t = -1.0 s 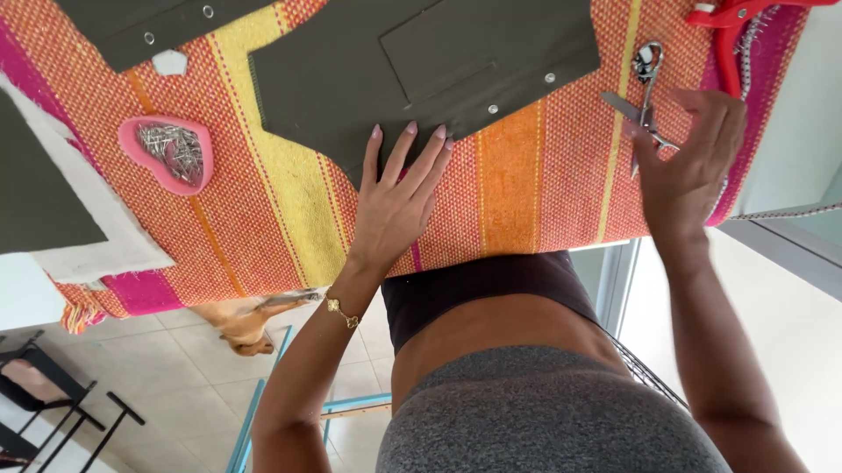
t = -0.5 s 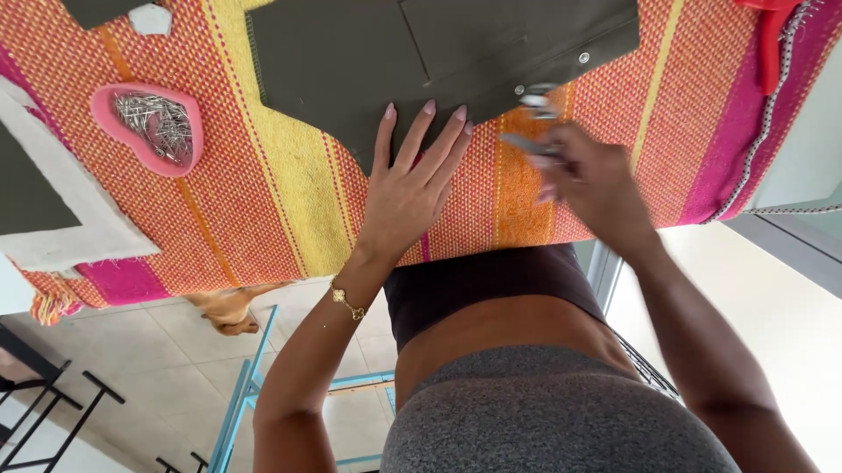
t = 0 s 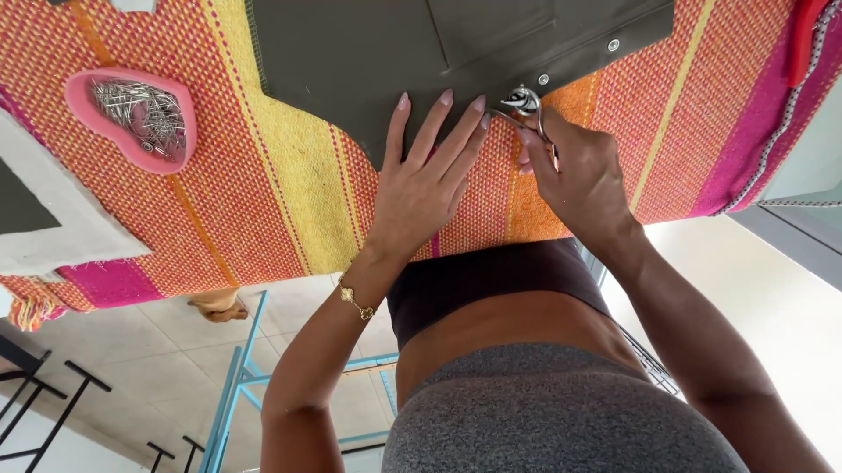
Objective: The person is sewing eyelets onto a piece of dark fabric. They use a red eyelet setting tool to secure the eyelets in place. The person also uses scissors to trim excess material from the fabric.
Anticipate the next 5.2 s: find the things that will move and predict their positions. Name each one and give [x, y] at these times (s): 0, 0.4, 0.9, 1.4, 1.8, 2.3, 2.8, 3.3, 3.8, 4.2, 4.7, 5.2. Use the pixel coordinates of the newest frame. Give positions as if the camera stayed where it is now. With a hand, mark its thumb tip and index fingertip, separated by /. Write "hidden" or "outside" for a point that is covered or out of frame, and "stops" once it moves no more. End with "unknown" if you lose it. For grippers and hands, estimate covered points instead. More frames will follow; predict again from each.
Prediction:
silver metal hole punch pliers: [529, 118] [519, 110] [549, 84] [536, 79] [514, 72] [524, 68] [512, 57] [515, 57] [484, 69] [521, 82] [519, 100] [497, 104]
left hand: [461, 149]/[491, 111] [468, 148]/[488, 118] [467, 149]/[486, 121] [463, 150]/[481, 122] [470, 152]/[479, 125] [455, 154]/[476, 127] [457, 154]/[474, 130] [462, 153]/[477, 128] [458, 150]/[484, 119] stops
right hand: [522, 130]/[522, 140] [524, 130]/[531, 130] [532, 106]/[549, 110] [513, 102]/[529, 123] [512, 96]/[542, 92] [511, 95]/[537, 82] [496, 87]/[513, 97] [507, 91]/[520, 95] [573, 78]/[551, 67] [508, 99]/[531, 92] [509, 117]/[523, 82] [505, 121]/[514, 110]

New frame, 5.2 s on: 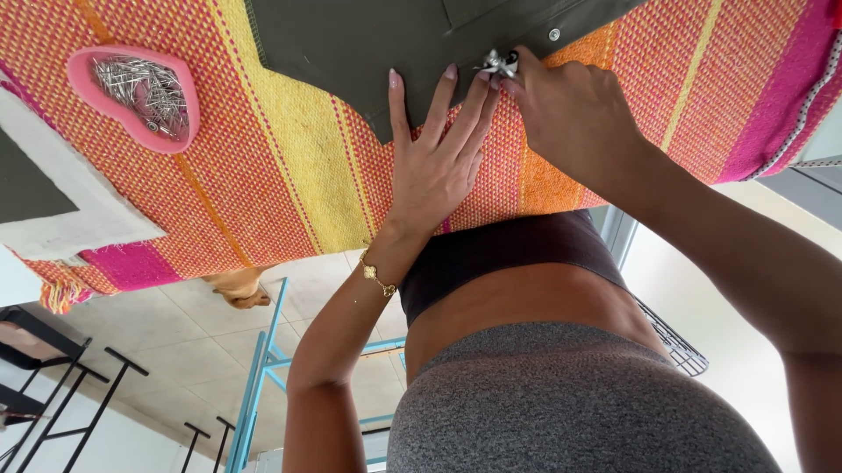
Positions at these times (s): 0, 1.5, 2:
silver metal hole punch pliers: [507, 68] [494, 58] [490, 64]
right hand: [516, 87]/[525, 74] [513, 61]/[519, 48] [546, 44]/[511, 58]

